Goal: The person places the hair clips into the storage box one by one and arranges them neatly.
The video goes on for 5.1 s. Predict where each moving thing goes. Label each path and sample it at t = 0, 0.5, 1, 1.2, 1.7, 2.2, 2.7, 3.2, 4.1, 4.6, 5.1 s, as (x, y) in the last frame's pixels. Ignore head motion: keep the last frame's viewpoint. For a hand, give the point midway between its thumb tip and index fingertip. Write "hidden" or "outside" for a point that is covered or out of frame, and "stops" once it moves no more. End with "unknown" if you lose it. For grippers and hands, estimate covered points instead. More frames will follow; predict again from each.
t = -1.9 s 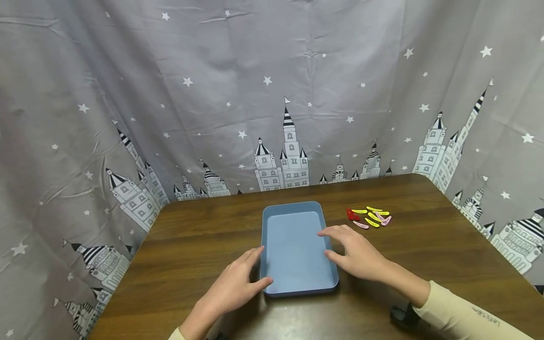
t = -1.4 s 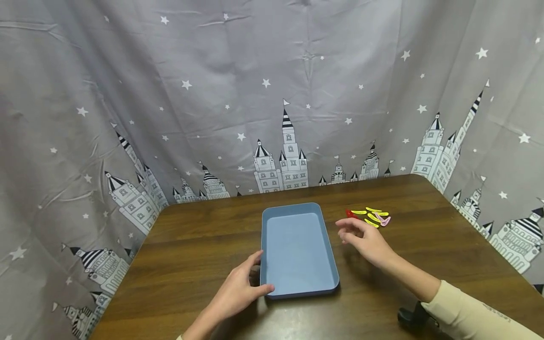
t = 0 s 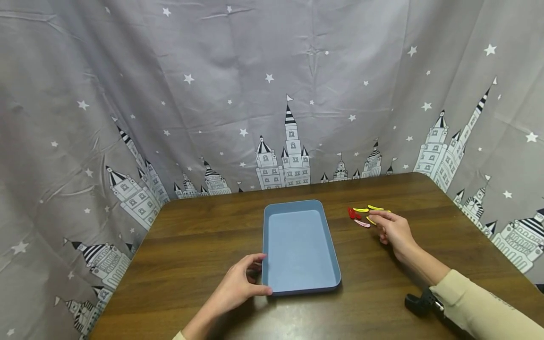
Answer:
pink hair clip: (362, 223) (362, 223) (362, 223) (362, 223) (362, 223) (362, 224) (362, 224) (362, 224) (352, 215) (343, 210) (330, 205)
right hand: (357, 215) (358, 217) (356, 223) (356, 224) (356, 227) (356, 227) (356, 227) (356, 227) (347, 217) (337, 212) (324, 205)

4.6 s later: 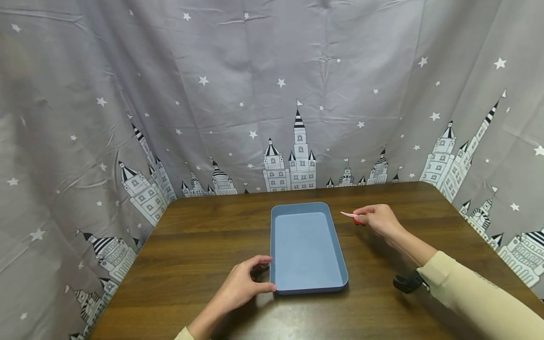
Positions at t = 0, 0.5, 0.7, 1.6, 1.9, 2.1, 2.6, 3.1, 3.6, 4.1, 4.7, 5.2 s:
pink hair clip: (348, 214) (336, 209) (330, 206) (308, 203) (301, 204) (299, 204) (291, 208) (287, 213) (284, 217) stops
right hand: (343, 216) (330, 209) (324, 207) (302, 203) (296, 205) (294, 205) (287, 209) (282, 213) (279, 217) stops

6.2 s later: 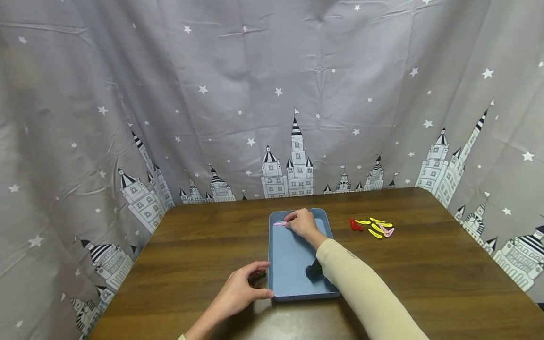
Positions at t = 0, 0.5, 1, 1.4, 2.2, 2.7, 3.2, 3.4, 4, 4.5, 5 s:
right hand: (275, 222) (275, 222) (275, 221) (278, 219) (288, 213) (310, 208) (334, 210) (344, 212) (369, 220) (382, 226) (385, 233)

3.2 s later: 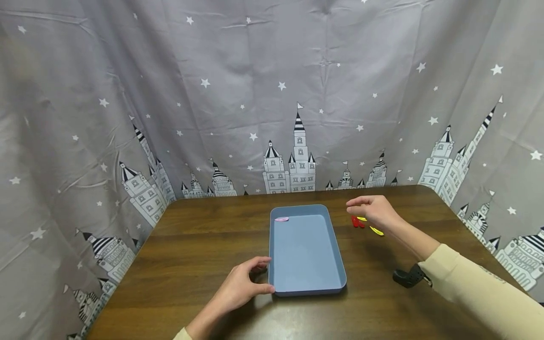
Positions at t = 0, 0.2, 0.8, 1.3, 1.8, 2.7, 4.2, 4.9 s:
right hand: (336, 207) (347, 210) (372, 218) (385, 224) (387, 231) stops

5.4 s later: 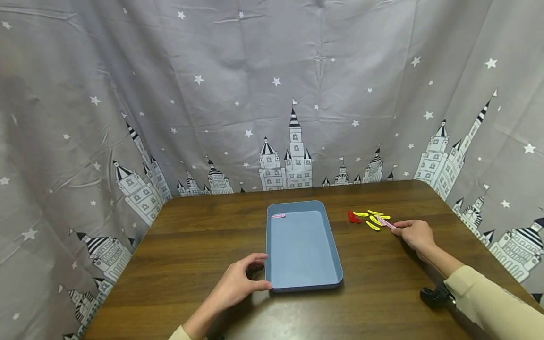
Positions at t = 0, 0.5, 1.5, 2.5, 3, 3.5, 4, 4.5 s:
pink hair clip: (386, 223) (387, 224) (391, 221) (376, 210) (367, 205) (352, 198) (337, 199) (325, 200)
right hand: (382, 230) (384, 230) (387, 225) (372, 213) (361, 207) (348, 201) (333, 202) (321, 202)

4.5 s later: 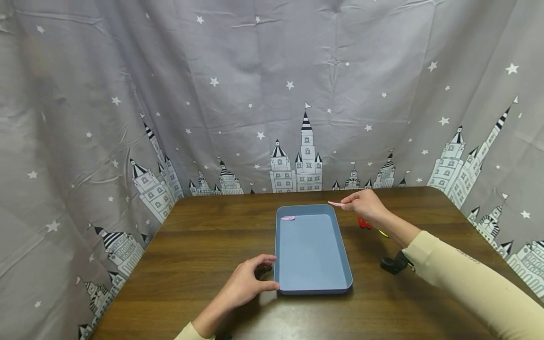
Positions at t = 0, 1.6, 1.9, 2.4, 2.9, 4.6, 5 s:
pink hair clip: (336, 204) (300, 212) (295, 214) (291, 218) (290, 223) stops
right hand: (331, 206) (295, 213) (290, 215) (287, 220) (284, 224) stops

